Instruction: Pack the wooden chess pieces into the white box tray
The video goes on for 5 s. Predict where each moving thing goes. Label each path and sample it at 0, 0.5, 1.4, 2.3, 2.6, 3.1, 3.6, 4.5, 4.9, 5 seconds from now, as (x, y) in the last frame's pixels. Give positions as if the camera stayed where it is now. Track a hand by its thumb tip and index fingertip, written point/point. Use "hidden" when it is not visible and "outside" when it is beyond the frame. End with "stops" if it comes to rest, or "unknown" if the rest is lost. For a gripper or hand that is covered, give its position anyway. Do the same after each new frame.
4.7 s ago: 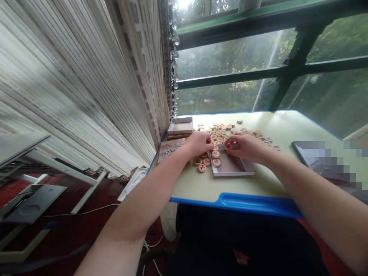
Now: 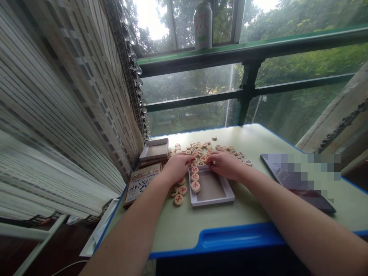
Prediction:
round wooden chess piece with red character: hidden hidden hidden (202, 159) (202, 159) (209, 174) (209, 196) (200, 198) stops
left hand: (192, 161)/(196, 158) (191, 161)/(197, 159) (198, 161)/(201, 159) (202, 161)/(201, 155) (203, 162)/(201, 156) (190, 159)/(194, 153) (189, 162)/(190, 164) (188, 166)/(191, 168) stops
right hand: (211, 166)/(206, 167) (210, 166)/(206, 167) (211, 167)/(206, 167) (204, 163)/(203, 156) (203, 164)/(203, 160) (209, 177)/(211, 175) (214, 194)/(208, 190) (204, 200)/(211, 188) (204, 199)/(207, 187) (206, 194)/(206, 186)

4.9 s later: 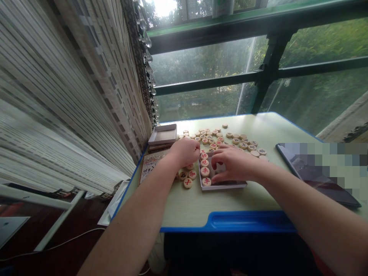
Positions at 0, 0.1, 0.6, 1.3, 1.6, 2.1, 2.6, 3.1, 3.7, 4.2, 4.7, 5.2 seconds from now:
round wooden chess piece with red horse character: hidden hidden hidden hidden hidden hidden hidden (190, 166) (190, 166) (191, 160) (192, 155) (197, 152)
left hand: (197, 150)/(198, 154) (197, 150)/(198, 154) (197, 150)/(198, 153) (197, 151)/(198, 153) (198, 151)/(198, 154) (197, 151)/(198, 154) (197, 153)/(199, 155) (189, 147)/(190, 152) (192, 168)/(191, 166) (193, 164)/(192, 161) (194, 162)/(193, 160) (198, 157)/(201, 147)
right hand: (213, 182)/(216, 172) (215, 178)/(216, 170) (210, 175)/(203, 175) (211, 165)/(206, 163) (208, 165)/(204, 165) (209, 158)/(206, 159) (207, 158)/(205, 159) (216, 152)/(213, 151) (217, 153)/(214, 154) (219, 150)/(215, 152) (218, 152)/(213, 153) (213, 150)/(210, 148)

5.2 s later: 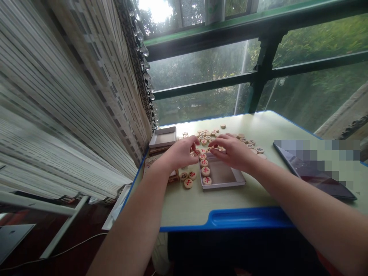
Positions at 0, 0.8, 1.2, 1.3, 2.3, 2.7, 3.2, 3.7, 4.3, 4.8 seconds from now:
round wooden chess piece with red horse character: (196, 153) (206, 149) (207, 147) (207, 147) (210, 173) (207, 180) stops
left hand: (198, 158)/(200, 148) (209, 155)/(207, 144) (210, 151)/(206, 144) (210, 151)/(207, 145) (199, 148)/(199, 146) (199, 148)/(198, 148) (202, 155)/(199, 154) stops
right hand: (211, 150)/(209, 148) (209, 154)/(205, 149) (210, 152)/(208, 149) (210, 151)/(208, 147) (211, 177)/(212, 173) (209, 184)/(209, 179) (210, 183)/(208, 182) (209, 175)/(207, 173) (211, 170)/(205, 170) (212, 181)/(207, 183)

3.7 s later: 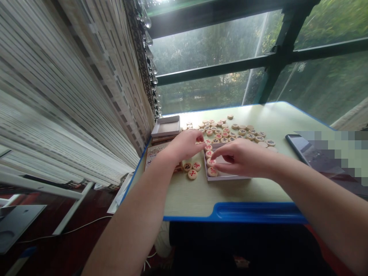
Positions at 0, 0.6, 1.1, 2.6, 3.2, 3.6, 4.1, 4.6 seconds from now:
left hand: (206, 144)/(203, 143) (206, 146)/(203, 145) (205, 146)/(203, 146) (202, 139)/(205, 141) (195, 138)/(200, 131) (181, 135)/(187, 126) (192, 140)/(197, 139) (196, 138)/(195, 138)
right hand: (215, 167)/(212, 164) (217, 161)/(209, 161) (218, 172)/(212, 174) (245, 131)/(237, 130) (261, 131)/(255, 131) (249, 141)/(248, 136) (247, 143)/(238, 140) (235, 137)/(231, 140)

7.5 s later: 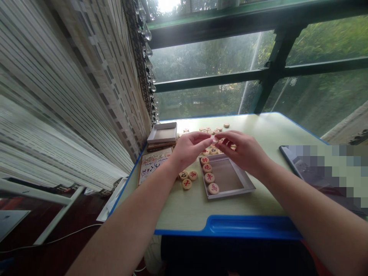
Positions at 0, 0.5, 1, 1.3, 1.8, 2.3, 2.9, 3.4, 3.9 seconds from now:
round wooden chess piece with red character: (214, 140) (214, 142) (216, 153) (216, 157) (214, 162) (216, 165) (214, 163) stops
left hand: (216, 142)/(213, 138) (215, 146)/(214, 141) (198, 150)/(195, 154) (200, 154)/(198, 157) (200, 152)/(198, 155) (200, 152)/(198, 155) (201, 155)/(200, 158) (201, 152)/(199, 157) (208, 157)/(205, 157)
right hand: (216, 145)/(213, 139) (215, 148)/(212, 142) (218, 157)/(217, 156) (218, 161)/(216, 158) (217, 166)/(215, 163) (218, 167)/(218, 166) (216, 164)/(216, 164) (218, 163)/(216, 164) (219, 161)/(217, 161)

